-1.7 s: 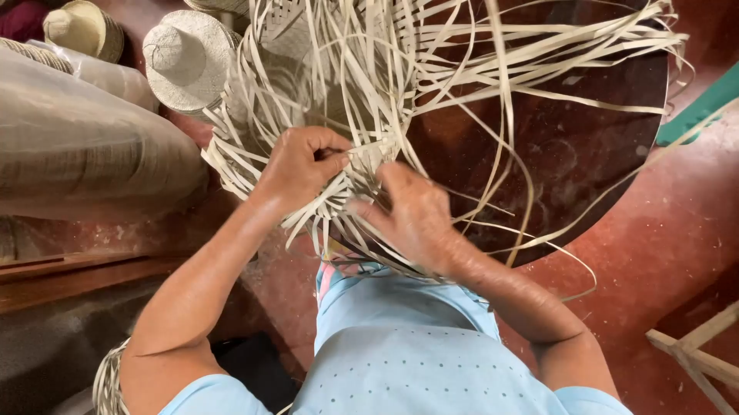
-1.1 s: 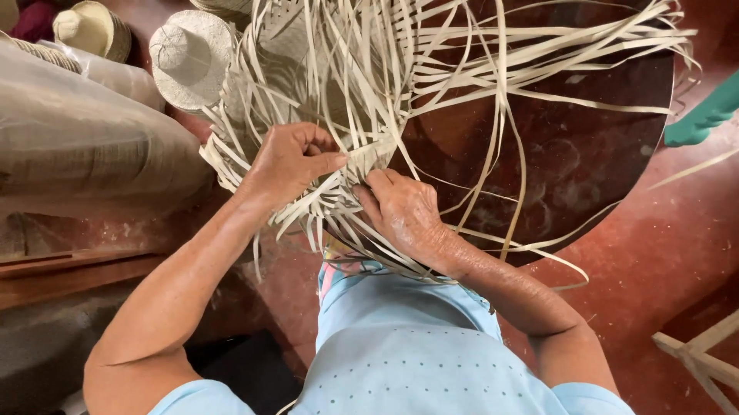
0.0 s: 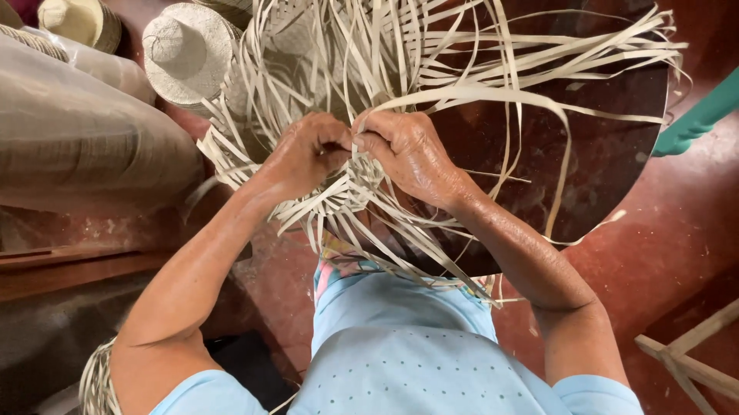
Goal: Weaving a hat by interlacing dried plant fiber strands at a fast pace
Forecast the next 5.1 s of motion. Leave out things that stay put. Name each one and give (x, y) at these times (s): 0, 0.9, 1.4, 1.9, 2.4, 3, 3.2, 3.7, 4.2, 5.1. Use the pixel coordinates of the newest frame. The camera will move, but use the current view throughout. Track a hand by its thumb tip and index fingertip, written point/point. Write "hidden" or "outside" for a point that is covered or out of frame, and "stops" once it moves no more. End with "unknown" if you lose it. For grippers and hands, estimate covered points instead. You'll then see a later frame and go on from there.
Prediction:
left hand: (347, 160)/(348, 155) (357, 151)/(361, 153) (359, 152)/(361, 156) (361, 174)/(356, 166) (363, 146)/(353, 166) (367, 163)/(358, 171) (362, 161)/(356, 167) (371, 174)/(364, 171) (376, 161)/(350, 176) (381, 162)/(364, 173)
right hand: (356, 135)/(352, 139) (377, 184)/(368, 181) (374, 190)/(367, 194) (409, 129)/(387, 93) (373, 189)/(374, 193) (378, 189)/(378, 198) (387, 184)/(381, 183) (405, 148)/(389, 128) (374, 130)/(381, 117) (386, 191)/(394, 201)

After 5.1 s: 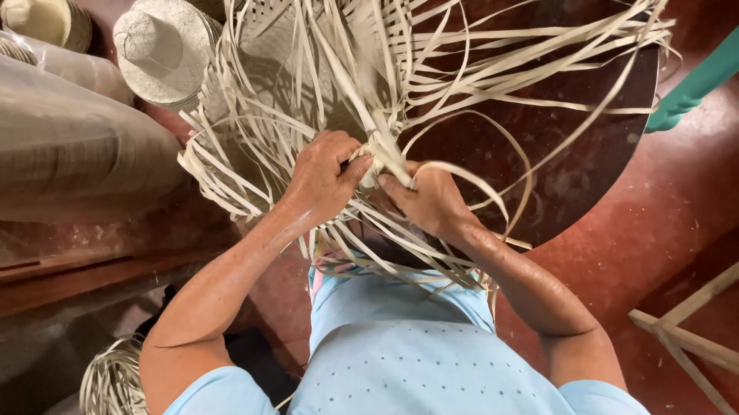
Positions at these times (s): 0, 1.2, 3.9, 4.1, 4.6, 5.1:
partly woven straw hat with loose strands: (309, 106) (310, 108) (324, 97) (323, 97) (323, 100) (312, 98)
right hand: (377, 190)/(385, 199) (391, 163)/(381, 147) (412, 218)/(396, 181) (407, 216)/(394, 173) (395, 216)/(389, 184) (383, 146)/(369, 123)

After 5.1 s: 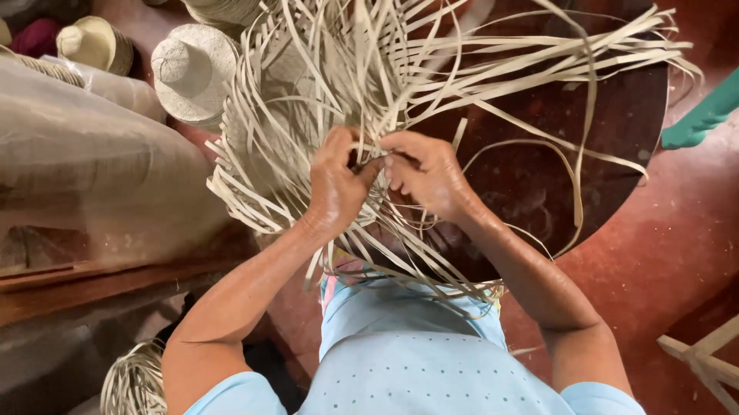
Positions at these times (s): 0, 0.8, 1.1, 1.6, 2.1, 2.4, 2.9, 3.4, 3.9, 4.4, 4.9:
left hand: (387, 157)/(371, 150) (385, 172)/(380, 158) (359, 176)/(317, 194) (366, 176)/(343, 160) (344, 177)/(349, 176) (345, 174)/(356, 169) (351, 171)/(354, 161) (351, 166)/(355, 175) (362, 162)/(364, 172) (371, 176)/(364, 178) (364, 169)/(364, 180)
right hand: (390, 160)/(377, 139) (390, 163)/(388, 157) (387, 164)/(382, 162) (350, 225)/(379, 200) (344, 228)/(377, 212) (366, 168)/(355, 156) (355, 151)/(351, 156) (361, 184)/(357, 189) (375, 193)/(370, 193) (393, 163)/(366, 154) (374, 159)/(368, 149)

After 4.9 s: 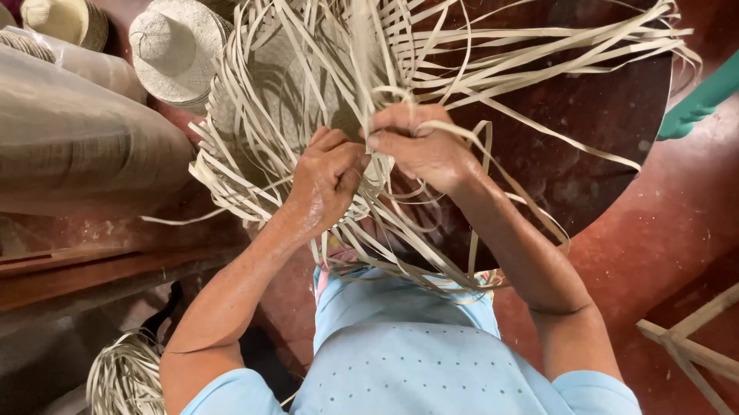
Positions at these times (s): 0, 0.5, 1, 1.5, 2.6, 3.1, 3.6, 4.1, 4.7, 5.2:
left hand: (364, 156)/(363, 167) (366, 156)/(355, 168) (367, 163)/(363, 175) (378, 171)/(361, 179) (370, 162)/(357, 173) (375, 162)/(359, 179) (378, 173)/(360, 179) (382, 151)/(391, 145) (379, 157)/(378, 160) (388, 153)/(363, 178)
right hand: (375, 146)/(369, 135) (401, 181)/(395, 177) (380, 182)/(383, 181) (401, 166)/(380, 153) (403, 202)/(397, 190) (387, 183)/(388, 182) (404, 158)/(400, 156) (394, 144)/(378, 131) (382, 140)/(378, 140) (405, 196)/(406, 193)

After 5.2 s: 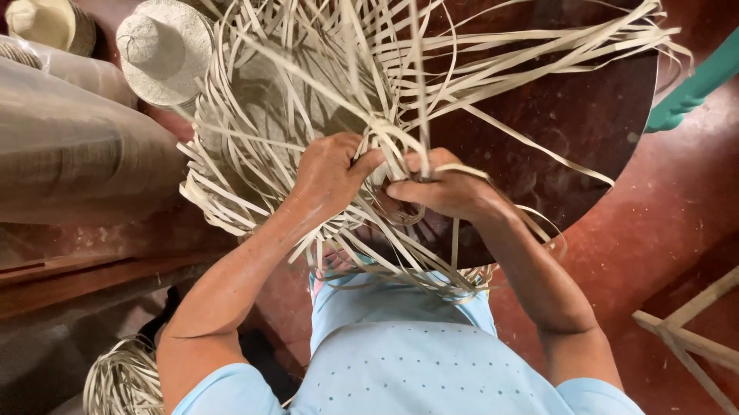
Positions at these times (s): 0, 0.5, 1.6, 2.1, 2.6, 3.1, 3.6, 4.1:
partly woven straw hat with loose strands: (300, 111) (300, 112) (301, 111) (302, 110) (298, 110) (292, 111) (285, 114) (297, 113)
left hand: (378, 151)/(354, 177) (382, 153)/(363, 167) (352, 145)/(330, 163) (377, 157)/(354, 149) (353, 124)/(343, 128) (361, 194)/(366, 156) (130, 273)/(81, 228) (340, 153)/(331, 163)
right hand: (396, 193)/(397, 191) (424, 326)/(395, 293) (402, 230)/(387, 213) (384, 165)/(368, 135) (369, 169)/(369, 157) (377, 160)/(372, 151) (377, 168)/(387, 158) (346, 194)/(393, 209)

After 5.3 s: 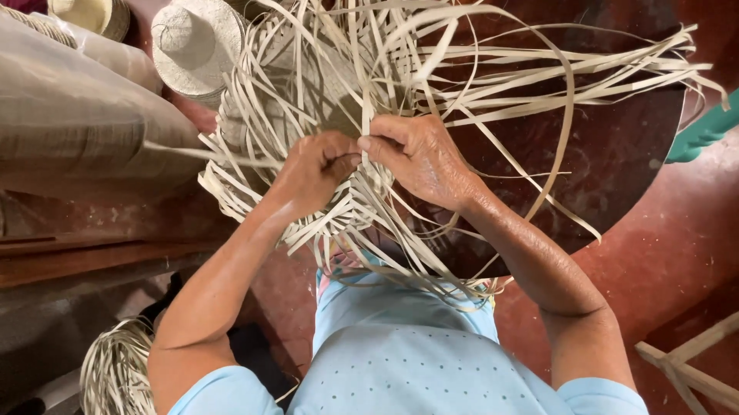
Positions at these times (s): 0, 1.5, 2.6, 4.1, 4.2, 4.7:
left hand: (357, 166)/(362, 162) (375, 169)/(370, 171) (377, 161)/(363, 176) (383, 160)/(372, 169) (379, 160)/(371, 167) (388, 159)/(377, 174)
right hand: (366, 143)/(370, 154) (411, 151)/(383, 134) (396, 190)/(390, 190) (392, 199)/(397, 199) (407, 206)/(410, 206) (402, 184)/(413, 174)

